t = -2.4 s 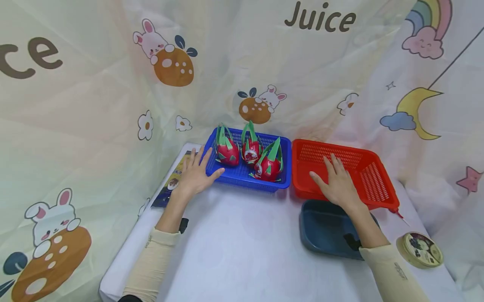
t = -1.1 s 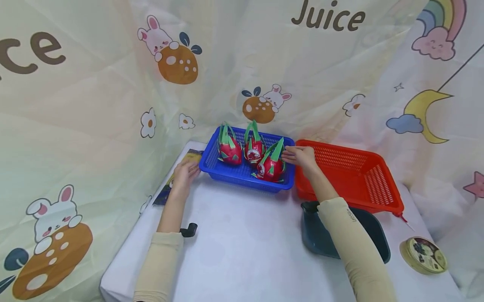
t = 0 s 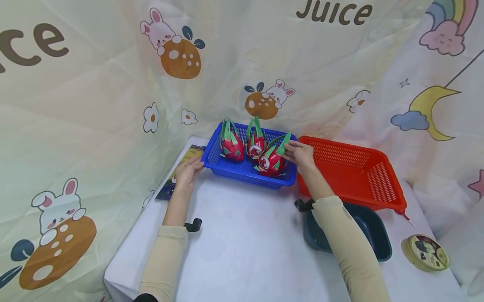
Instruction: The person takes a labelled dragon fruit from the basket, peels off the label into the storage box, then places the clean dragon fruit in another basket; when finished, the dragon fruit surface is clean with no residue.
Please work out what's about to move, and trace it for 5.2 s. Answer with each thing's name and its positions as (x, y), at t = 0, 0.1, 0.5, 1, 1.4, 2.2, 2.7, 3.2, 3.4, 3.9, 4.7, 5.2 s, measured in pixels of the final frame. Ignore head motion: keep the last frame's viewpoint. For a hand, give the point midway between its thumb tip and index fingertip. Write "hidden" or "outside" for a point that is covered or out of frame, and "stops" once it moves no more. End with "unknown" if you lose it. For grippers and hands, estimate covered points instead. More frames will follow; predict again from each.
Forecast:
red dragon fruit with green leaves: (272, 161) (273, 161) (272, 157) (271, 166) (268, 185) (261, 208) (262, 209) (263, 212) (263, 212) (263, 212) (261, 214) (258, 214)
round red and white label: (263, 164) (264, 162) (263, 157) (266, 170) (263, 191) (258, 214) (262, 217) stops
left hand: (201, 160) (202, 160) (201, 160) (201, 160) (202, 159) (201, 159) (204, 163) (210, 169) (225, 174) (255, 185) (259, 191) (253, 190)
right hand: (289, 142) (289, 140) (291, 132) (289, 136) (285, 156) (275, 182) (276, 184) (287, 185) (284, 192) (278, 209) (275, 213) (272, 213)

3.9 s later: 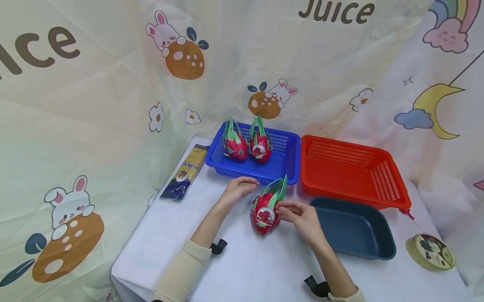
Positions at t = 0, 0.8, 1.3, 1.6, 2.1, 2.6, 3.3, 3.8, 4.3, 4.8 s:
red dragon fruit with green leaves: (265, 211) (264, 212) (261, 212) (260, 212) (258, 208) (257, 206) (260, 208) stops
round red and white label: (265, 217) (265, 219) (265, 219) (264, 219) (261, 215) (262, 212) (269, 203) (296, 199) (319, 206) (323, 212)
right hand: (281, 207) (278, 212) (275, 211) (273, 211) (270, 210) (271, 206) (278, 197) (307, 193) (327, 200) (331, 205)

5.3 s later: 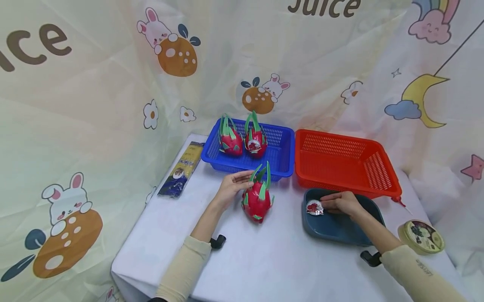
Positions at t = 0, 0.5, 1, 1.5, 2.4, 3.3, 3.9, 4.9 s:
red dragon fruit with green leaves: (257, 200) (256, 200) (256, 201) (256, 201) (257, 203) (285, 183) (309, 159) (316, 148)
left hand: (255, 178) (255, 178) (254, 179) (254, 179) (254, 179) (263, 181) (283, 183) (297, 178)
right hand: (326, 202) (327, 201) (303, 190) (284, 177) (271, 179) (298, 154) (328, 132) (332, 128)

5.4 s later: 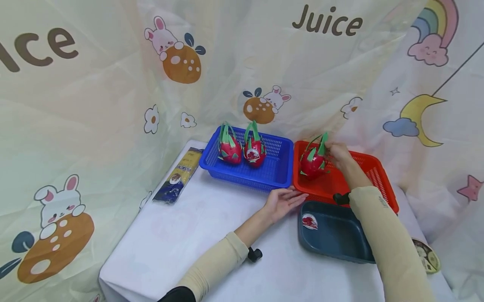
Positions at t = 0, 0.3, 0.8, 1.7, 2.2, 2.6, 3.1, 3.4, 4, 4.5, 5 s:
red dragon fruit with green leaves: (255, 151) (255, 151) (255, 151) (255, 151) (255, 151) (255, 151) (253, 152) (253, 153) (259, 150) (259, 161) (260, 184)
round red and white label: (253, 155) (253, 155) (253, 155) (253, 155) (253, 155) (253, 155) (250, 157) (248, 160) (254, 155) (254, 166) (257, 189)
left hand: (295, 189) (295, 189) (295, 191) (253, 188) (218, 175) (210, 173) stops
right hand: (325, 143) (322, 143) (325, 143) (301, 131) (273, 128) (263, 131) (259, 134) (257, 137) (270, 130) (273, 139) (278, 162)

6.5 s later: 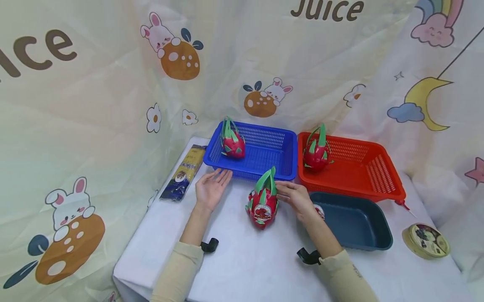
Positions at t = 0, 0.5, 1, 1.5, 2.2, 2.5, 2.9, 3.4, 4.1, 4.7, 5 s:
round red and white label: (262, 214) (262, 213) (262, 213) (263, 214) (262, 214) (262, 214) (264, 215) (265, 215) (289, 200) (311, 200) (320, 200)
left hand: (219, 171) (241, 176) (256, 181) (258, 184) stops
right hand: (278, 184) (287, 187) (276, 202) (273, 206) (270, 210) (269, 209) (271, 210) (272, 208) (297, 194) (320, 193) (329, 194)

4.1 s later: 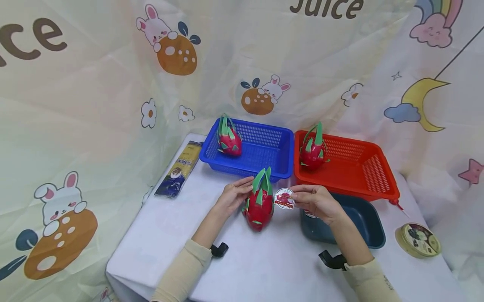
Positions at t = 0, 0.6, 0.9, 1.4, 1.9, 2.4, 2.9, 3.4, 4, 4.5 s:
round red and white label: (284, 199) (307, 198) (316, 199) (332, 203) (331, 210) (328, 213) (328, 214) (328, 214) (328, 214) hidden
right hand: (293, 193) (315, 192) (325, 193) (339, 197) (337, 205) (338, 205) (339, 205) (333, 197) (299, 183) (275, 181)

